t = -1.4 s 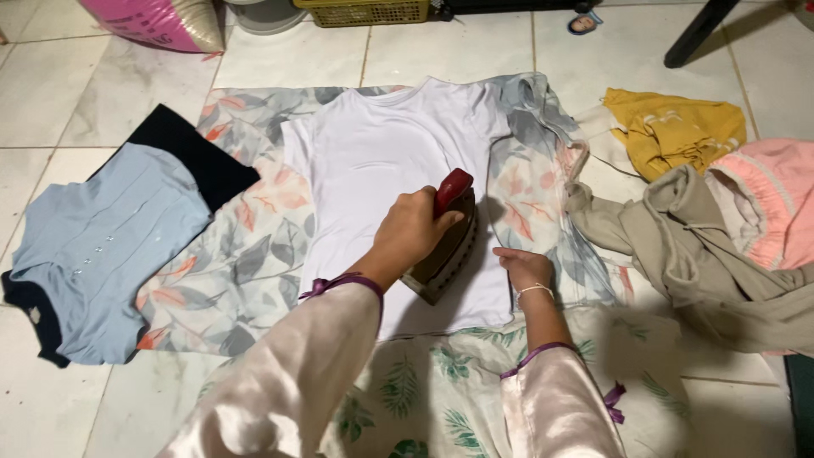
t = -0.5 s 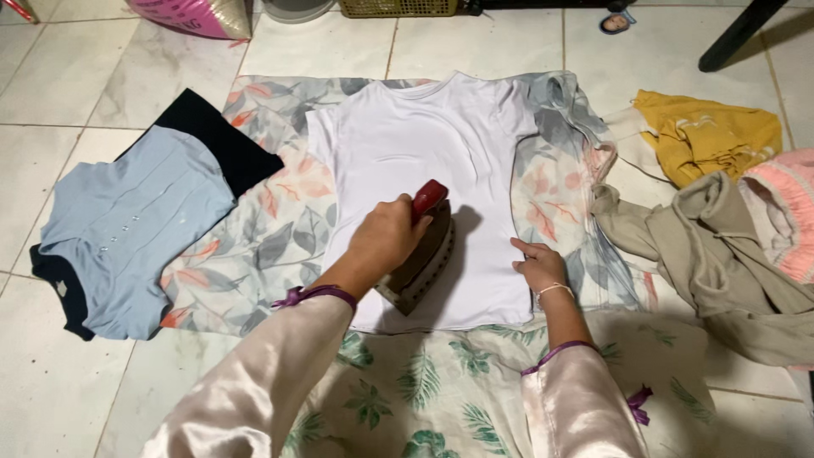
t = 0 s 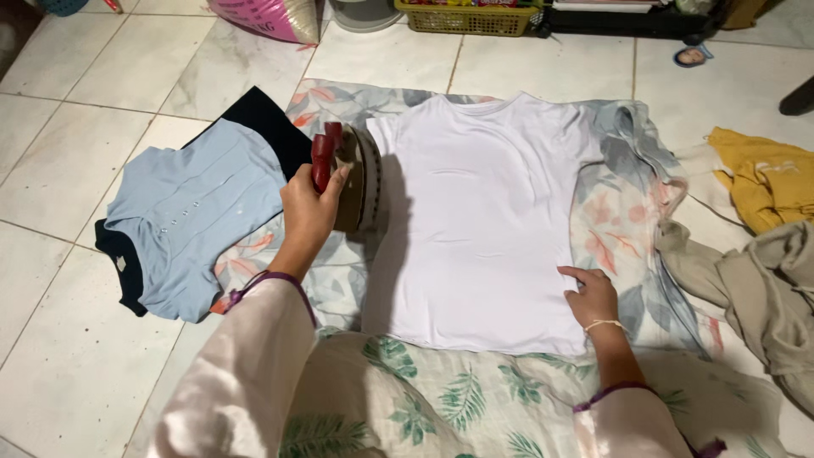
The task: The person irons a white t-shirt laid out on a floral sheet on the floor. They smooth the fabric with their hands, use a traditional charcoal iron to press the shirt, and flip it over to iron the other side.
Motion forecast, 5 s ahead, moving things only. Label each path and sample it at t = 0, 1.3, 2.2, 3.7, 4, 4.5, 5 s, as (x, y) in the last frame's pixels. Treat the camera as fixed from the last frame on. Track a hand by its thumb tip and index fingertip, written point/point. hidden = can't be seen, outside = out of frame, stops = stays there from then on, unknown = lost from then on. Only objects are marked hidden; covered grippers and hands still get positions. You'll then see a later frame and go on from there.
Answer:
charcoal iron with red handle: (352, 181) (291, 254) stops
white t-shirt: (481, 223) (471, 221) (470, 219) (487, 186) (508, 176) (489, 266) (509, 91)
left hand: (344, 167)/(325, 187) (432, 291)/(427, 288) (357, 296)/(345, 290) (318, 188)/(323, 153) (318, 184)/(342, 171) (334, 102)/(364, 94) (298, 112)/(315, 63)
right hand: (567, 294)/(560, 269) (531, 306)/(534, 306) (589, 296)/(592, 285) (691, 247)/(685, 207) (726, 224)/(700, 198) (737, 125)/(707, 91) (782, 92)/(775, 57)

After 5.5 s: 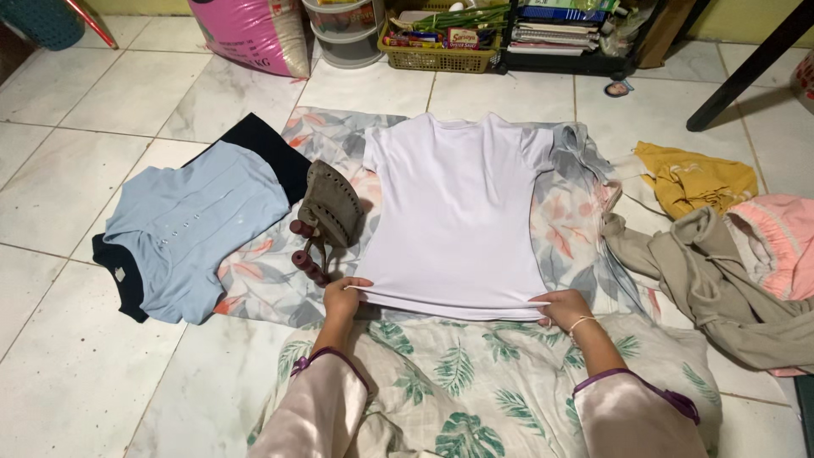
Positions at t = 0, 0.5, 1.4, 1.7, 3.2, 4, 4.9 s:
white t-shirt: (455, 216) (450, 210) (451, 220) (444, 218) (443, 263) (505, 188) (502, 76)
left hand: (356, 292)/(368, 281) (342, 286)/(352, 271) (378, 319)/(364, 304) (444, 327)/(427, 280) (371, 273)/(360, 288) (330, 124)/(344, 131) (320, 20)/(326, 40)
right hand: (542, 309)/(532, 301) (553, 294)/(546, 286) (525, 315)/(525, 319) (497, 303)/(488, 305) (543, 243)/(543, 246) (686, 160)/(701, 104) (671, 120)/(654, 92)

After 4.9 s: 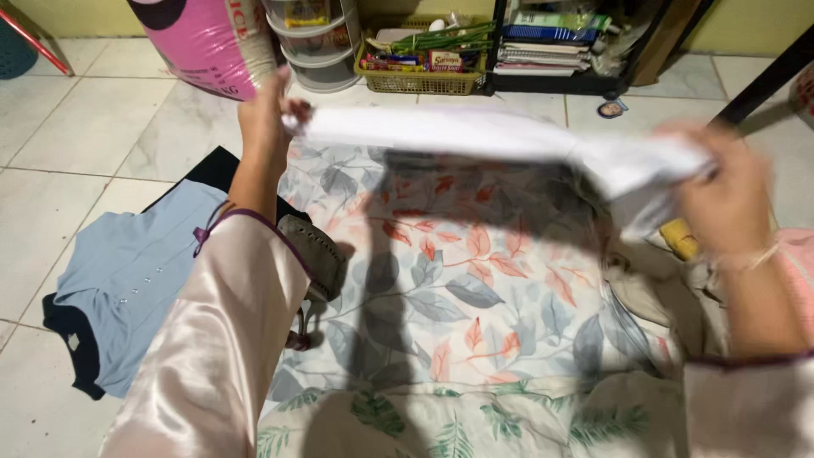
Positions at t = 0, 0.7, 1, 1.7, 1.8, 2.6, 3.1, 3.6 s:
white t-shirt: (490, 135) (450, 243) (436, 263) (452, 261) (451, 262) (446, 259) (452, 257) (444, 256)
left hand: (282, 78)/(292, 96) (412, 283)/(406, 281) (425, 359)/(407, 366) (452, 370)/(425, 361) (457, 375)/(441, 368) (418, 337)/(402, 346) (532, 366)/(538, 344) (536, 361)/(546, 339)
right hand: (692, 184)/(670, 153) (469, 397)/(449, 371) (509, 343)/(535, 337) (534, 339)/(536, 322) (533, 341)/(535, 322) (542, 313)/(552, 302) (560, 270)/(569, 255) (566, 270)/(570, 262)

